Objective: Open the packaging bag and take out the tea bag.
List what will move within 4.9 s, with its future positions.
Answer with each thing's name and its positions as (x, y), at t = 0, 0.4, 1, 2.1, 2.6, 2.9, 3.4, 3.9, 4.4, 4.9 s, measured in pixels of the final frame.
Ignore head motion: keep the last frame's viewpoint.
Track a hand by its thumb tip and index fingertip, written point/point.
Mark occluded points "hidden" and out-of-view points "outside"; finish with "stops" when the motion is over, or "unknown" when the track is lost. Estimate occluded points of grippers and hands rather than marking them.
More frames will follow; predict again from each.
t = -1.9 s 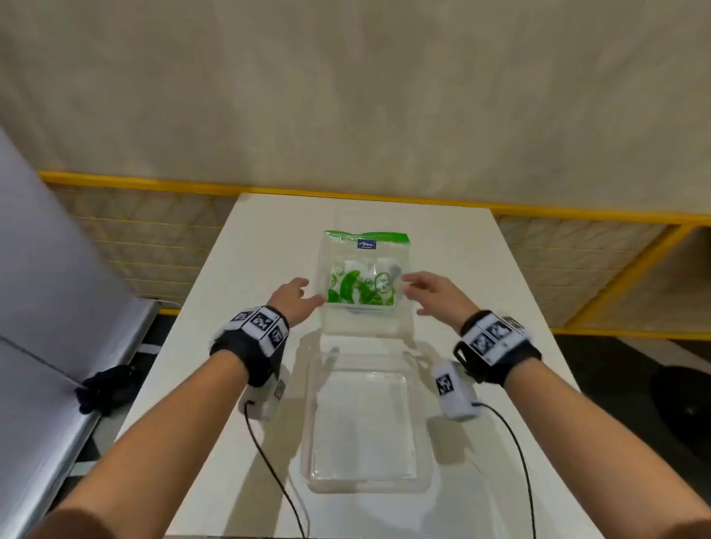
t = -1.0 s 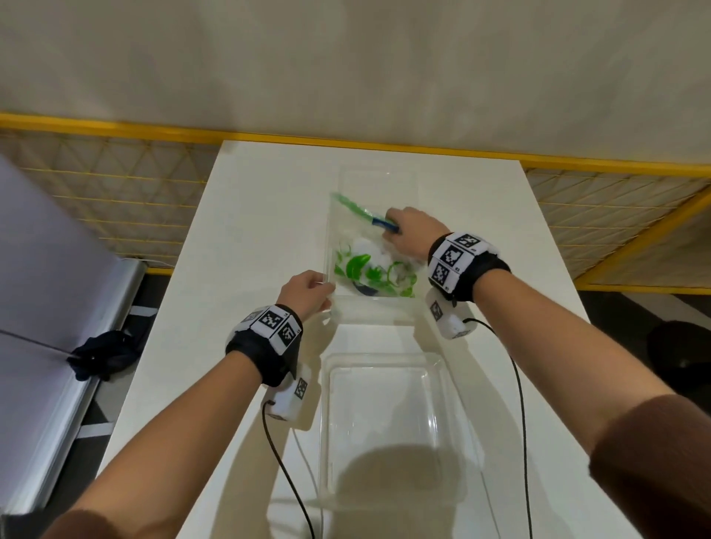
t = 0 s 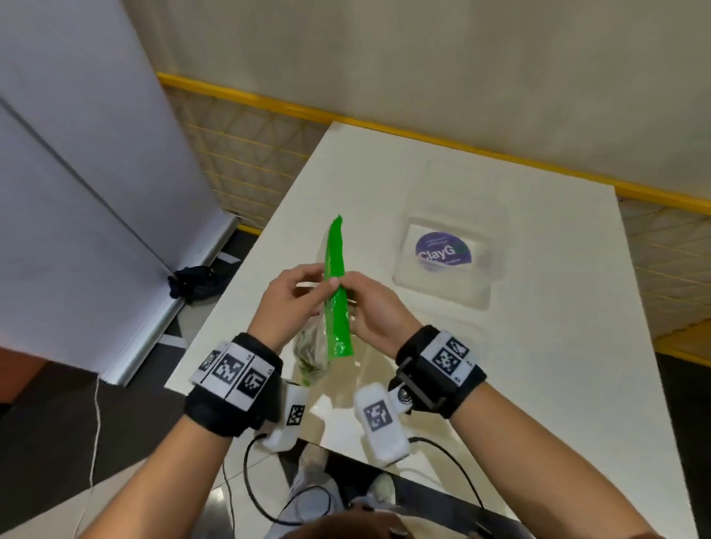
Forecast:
clear zip bag with green trim: (329, 309) (305, 304) (317, 306) (318, 309) (318, 305) (316, 308) (316, 305) (321, 311) (304, 316) (303, 320)
bunch of white tea bags: (314, 342) (316, 327) (319, 308) (319, 302) (315, 299) (317, 306) (315, 303) (319, 306) (309, 309) (305, 315)
left hand: (336, 277)/(334, 265) (323, 274)/(317, 275) (310, 282)/(316, 285) (306, 308)/(297, 293) (300, 288)/(321, 290) (304, 296)/(289, 267) (291, 279)/(304, 269) (289, 310)/(298, 279) (288, 309)/(297, 305) (271, 303)/(287, 285)
right hand: (334, 280)/(318, 286) (311, 290)/(318, 300) (330, 280)/(331, 292) (352, 278)/(336, 289) (316, 318)/(342, 277) (337, 323)/(332, 275) (329, 299)/(343, 279) (357, 296)/(340, 286) (342, 297)/(321, 282) (326, 315)/(314, 283)

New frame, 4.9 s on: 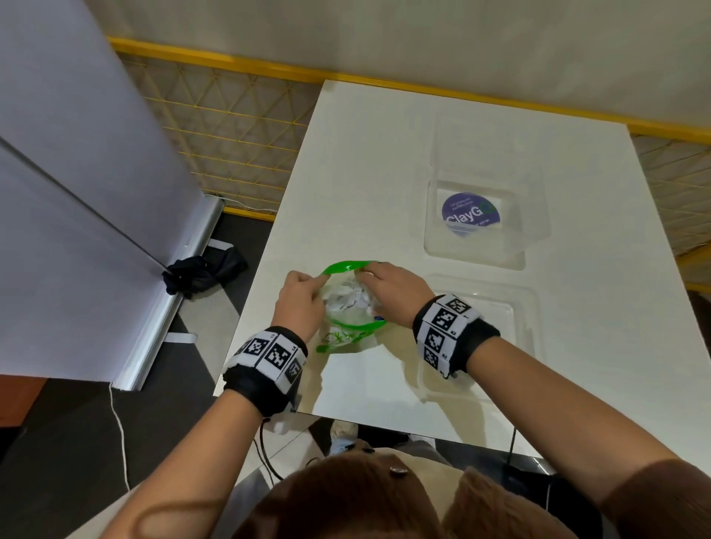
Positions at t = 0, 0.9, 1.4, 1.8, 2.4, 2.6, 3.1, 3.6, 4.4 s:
clear zip bag with green trim: (351, 307) (352, 309) (348, 304) (349, 303) (343, 305) (344, 306) (339, 307) (340, 314) (362, 321)
bunch of white tea bags: (351, 301) (354, 297) (347, 297) (341, 296) (336, 304) (337, 301) (344, 298) (351, 284) (360, 256)
left hand: (313, 294)/(324, 272) (320, 289)/(344, 281) (342, 321)/(340, 276) (343, 326)/(339, 269) (338, 328)/(333, 269) (337, 321)/(328, 264) (334, 320)/(334, 270) (336, 320)/(339, 275) (316, 279)/(312, 248)
right hand: (373, 299)/(353, 265) (372, 329)/(364, 269) (357, 296)/(343, 283) (340, 312)/(337, 287) (335, 321)/(321, 287) (337, 314)/(326, 291) (342, 293)/(333, 288) (344, 275)/(334, 262) (364, 233)/(358, 216)

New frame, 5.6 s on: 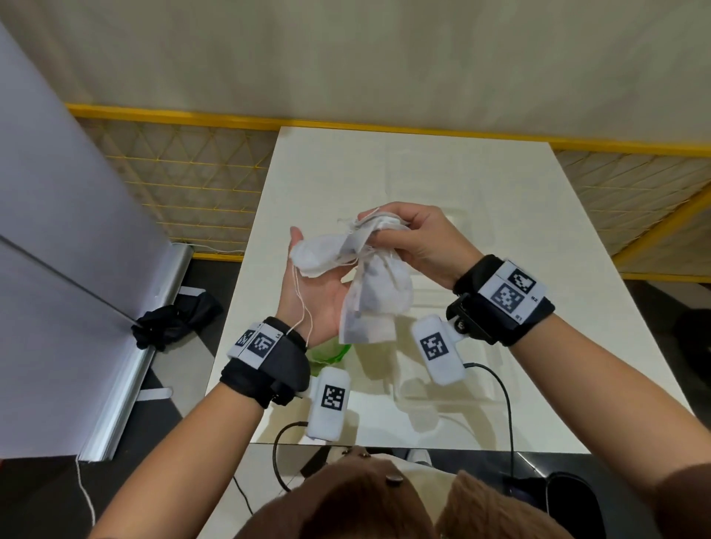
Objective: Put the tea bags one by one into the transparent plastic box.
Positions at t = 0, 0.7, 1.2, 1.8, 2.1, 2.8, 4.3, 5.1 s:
bunch of white tea bags: (364, 272) (369, 246) (356, 269) (389, 272) (390, 284) (330, 284) (338, 294) (354, 298)
left hand: (309, 224)/(377, 240) (338, 291)/(339, 256) (347, 230)/(368, 222) (394, 261)/(410, 249) (389, 275)/(390, 261) (329, 274)/(329, 262) (340, 278)/(340, 261) (341, 278)/(349, 263)
right hand: (371, 239)/(361, 224) (383, 217)/(378, 199) (354, 262)/(346, 245) (401, 286)/(400, 224) (421, 281)/(418, 238) (366, 283)/(363, 276) (352, 290)/(352, 290) (366, 281)/(364, 282)

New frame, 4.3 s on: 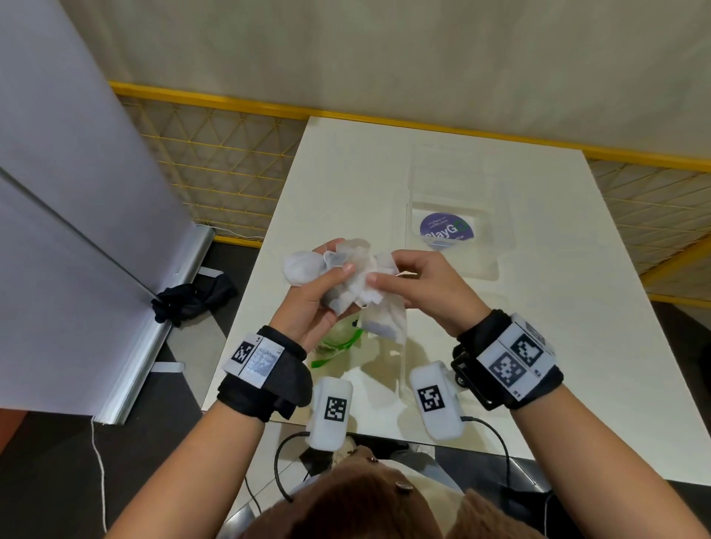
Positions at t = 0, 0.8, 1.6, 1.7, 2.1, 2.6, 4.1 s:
bunch of white tea bags: (353, 280) (369, 286) (378, 280) (373, 283) (374, 283) (368, 291) (379, 279)
left hand: (357, 264)/(358, 249) (358, 265)/(367, 251) (368, 291)/(366, 263) (367, 290)/(375, 261) (353, 270)/(372, 265) (361, 255)/(394, 265) (395, 281)/(400, 262)
right hand: (368, 276)/(368, 278) (383, 269)/(381, 270) (387, 270)/(403, 279) (379, 275)/(383, 276) (386, 273)/(386, 271) (361, 282)/(363, 277) (398, 261)/(387, 248)

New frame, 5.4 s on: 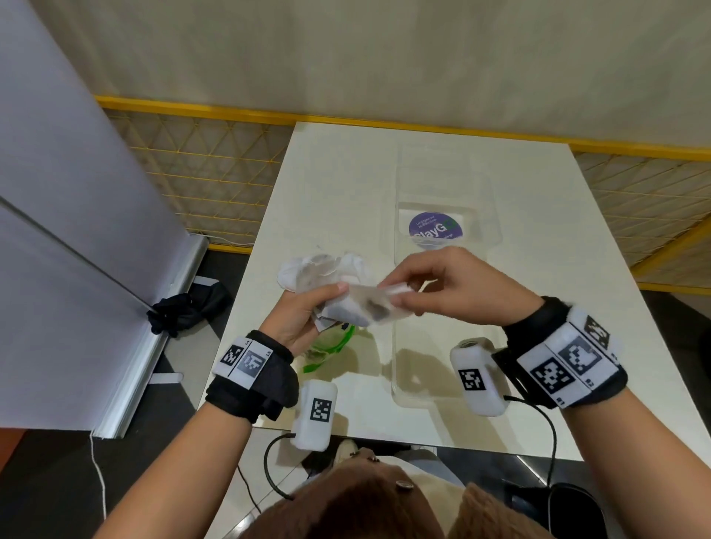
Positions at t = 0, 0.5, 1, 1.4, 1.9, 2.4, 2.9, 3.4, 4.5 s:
bunch of white tea bags: (339, 288) (345, 297) (345, 306) (345, 304) (348, 290) (351, 292) (368, 294) (364, 286) (355, 257)
left hand: (347, 289)/(353, 280) (373, 290)/(361, 279) (350, 290)/(362, 272) (341, 278)/(356, 275) (335, 271)/(312, 260) (338, 275)/(352, 268) (381, 301)/(384, 296) (364, 279)/(368, 274) (372, 268)/(361, 261)
right hand: (398, 296)/(378, 295) (370, 295)/(364, 287) (367, 302)/(364, 297) (363, 307)/(355, 303) (365, 287)/(356, 281) (369, 282)/(359, 275) (375, 269)/(370, 264) (386, 279)/(384, 244) (372, 315)/(357, 300)

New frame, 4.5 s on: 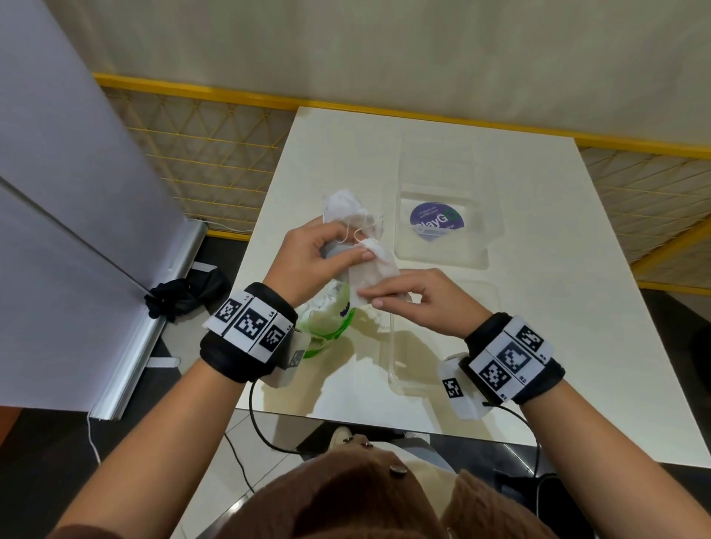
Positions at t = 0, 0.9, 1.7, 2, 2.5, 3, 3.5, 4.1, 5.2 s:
bunch of white tea bags: (357, 242) (352, 238) (360, 246) (357, 251) (362, 267) (365, 278) (361, 296) (356, 292) (312, 283)
single white tea bag: hidden hidden hidden hidden hidden (374, 270) (384, 269) (385, 274) (416, 304)
left hand: (374, 253)/(363, 246) (367, 246)/(358, 235) (375, 252)/(368, 258) (368, 253)/(361, 258) (384, 268)/(372, 260) (371, 283)/(373, 278) (368, 275)/(373, 295) (369, 284)/(372, 286) (325, 274)/(328, 275)
right hand: (372, 302)/(357, 286) (371, 273)/(373, 260) (359, 274)/(376, 288) (353, 290)/(360, 295) (371, 261)/(372, 240) (386, 260)/(382, 231) (404, 258)/(401, 247) (406, 265)/(396, 256) (424, 286)/(431, 289)

